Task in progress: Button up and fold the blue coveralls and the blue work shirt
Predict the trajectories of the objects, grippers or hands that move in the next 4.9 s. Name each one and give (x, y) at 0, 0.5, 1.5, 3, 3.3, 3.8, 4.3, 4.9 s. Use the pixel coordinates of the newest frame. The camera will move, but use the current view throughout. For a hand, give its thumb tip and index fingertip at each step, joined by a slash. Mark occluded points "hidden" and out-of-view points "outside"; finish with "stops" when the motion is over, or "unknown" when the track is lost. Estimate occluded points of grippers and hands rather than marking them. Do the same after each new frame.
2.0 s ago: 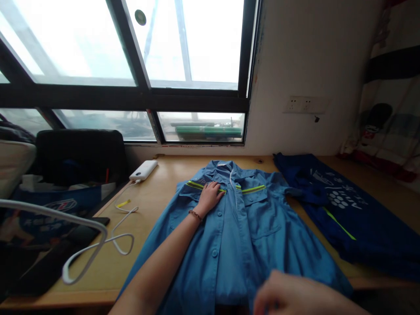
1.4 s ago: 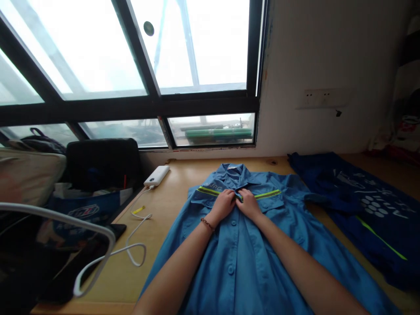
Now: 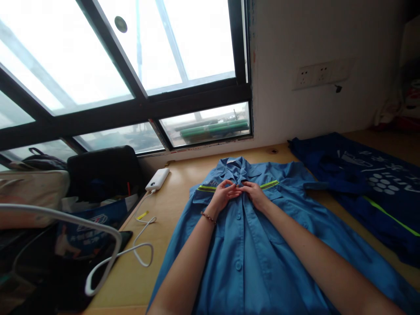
right hand: (240, 188)/(238, 186) (245, 182)/(240, 186) (244, 186)/(240, 185) (240, 188)/(238, 188) (239, 188)/(240, 186) (243, 184)/(241, 182) (243, 184)/(244, 190) (235, 200)/(236, 196)

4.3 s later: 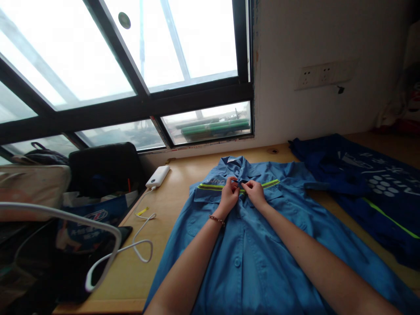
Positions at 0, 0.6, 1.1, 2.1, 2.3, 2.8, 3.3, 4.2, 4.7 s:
light blue work shirt: (241, 226) (242, 222) (243, 213) (244, 218) stops
left hand: (240, 189)/(239, 181) (239, 183)/(237, 178) (237, 175)/(236, 170) (238, 189)/(238, 186) (240, 190)/(243, 186) (236, 198)/(238, 196) (242, 199)/(237, 199) (240, 198)/(237, 197) (242, 194)/(239, 198)
right hand: (243, 183)/(244, 188) (235, 199)/(235, 194) (245, 203)/(246, 198) (240, 198)/(240, 200) (235, 204)/(239, 200) (241, 198)/(242, 201) (248, 190)/(244, 191) (243, 196)/(240, 195) (243, 198)/(242, 198)

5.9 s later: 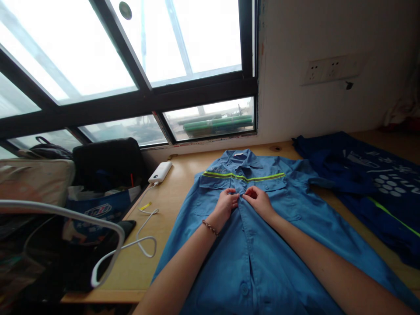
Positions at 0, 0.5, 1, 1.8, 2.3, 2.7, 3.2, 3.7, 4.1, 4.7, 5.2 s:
light blue work shirt: (245, 216) (246, 215) (246, 215) (245, 207) (244, 198) (245, 198) (245, 197) (246, 198) (244, 201) stops
left hand: (240, 197)/(235, 190) (248, 196)/(241, 189) (248, 200)/(243, 195) (245, 190)/(243, 186) (243, 178)/(241, 174) (244, 180)/(244, 174) (241, 190)/(242, 176) (243, 197)/(239, 189) (243, 203)/(238, 206) (239, 201)/(236, 200) (241, 202)/(237, 203)
right hand: (243, 195)/(246, 195) (248, 190)/(250, 198) (246, 195)/(248, 197) (244, 206)/(242, 200) (248, 205)/(247, 203) (249, 207)/(249, 201) (249, 207)/(247, 209) (253, 186)/(252, 188) (241, 197)/(240, 202) (244, 197)/(241, 200) (241, 202)/(241, 203)

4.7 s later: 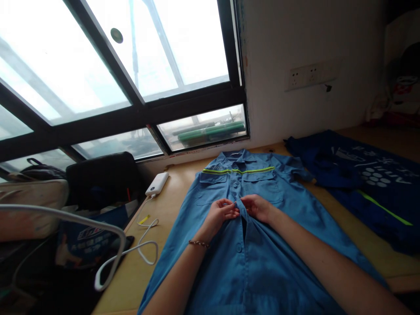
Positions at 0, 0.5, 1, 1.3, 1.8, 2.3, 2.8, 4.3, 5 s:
light blue work shirt: (241, 204) (239, 204) (239, 204) (239, 204) (239, 203) (239, 199) (240, 194) (240, 199) (239, 200)
left hand: (236, 205)/(233, 205) (238, 206)/(234, 208) (235, 207)/(229, 205) (236, 206)/(229, 202) (239, 210)/(234, 203) (237, 200)/(235, 194) (235, 186)/(233, 180) (241, 218)/(237, 216) (237, 206)/(235, 209)
right hand: (241, 201)/(238, 204) (237, 206)/(238, 207) (237, 211)/(238, 209) (235, 206)/(237, 206) (238, 202)/(241, 209) (237, 216)/(236, 212) (244, 211)/(242, 209) (249, 201)/(244, 203) (241, 202)/(242, 209)

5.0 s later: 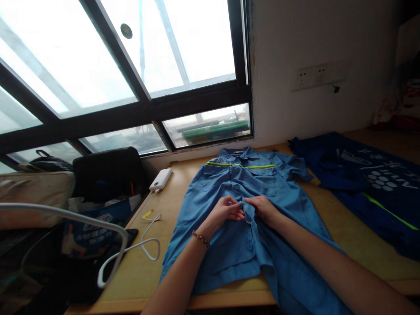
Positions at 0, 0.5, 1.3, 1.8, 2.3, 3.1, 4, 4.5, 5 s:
left hand: (241, 203)/(238, 206) (244, 203)/(238, 207) (237, 211)/(236, 202) (238, 210)/(237, 202) (242, 211)/(241, 202) (244, 212)/(245, 199) (239, 207)/(236, 198) stops
right hand: (245, 199)/(245, 206) (241, 208)/(246, 210) (240, 208)/(242, 211) (242, 206)/(244, 208) (242, 203)/(246, 207) (243, 201)/(248, 211) (230, 228)/(240, 220) (227, 240)/(237, 217) (244, 226)/(235, 215)

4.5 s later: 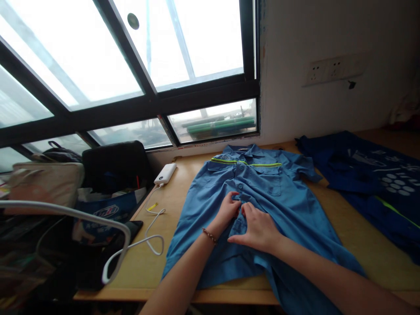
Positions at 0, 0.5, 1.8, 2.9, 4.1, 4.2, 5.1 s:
light blue work shirt: (246, 197) (247, 196) (249, 188) stops
left hand: (243, 204)/(241, 195) (242, 202)/(240, 193) (257, 222)/(259, 211) (248, 206)/(244, 205) (251, 208)/(245, 209) (250, 207)/(244, 209) (245, 208)/(244, 203)
right hand: (230, 237)/(242, 215) (248, 224)/(240, 213) (266, 189)/(266, 191) (249, 208)/(245, 211) (251, 210)/(251, 213) stops

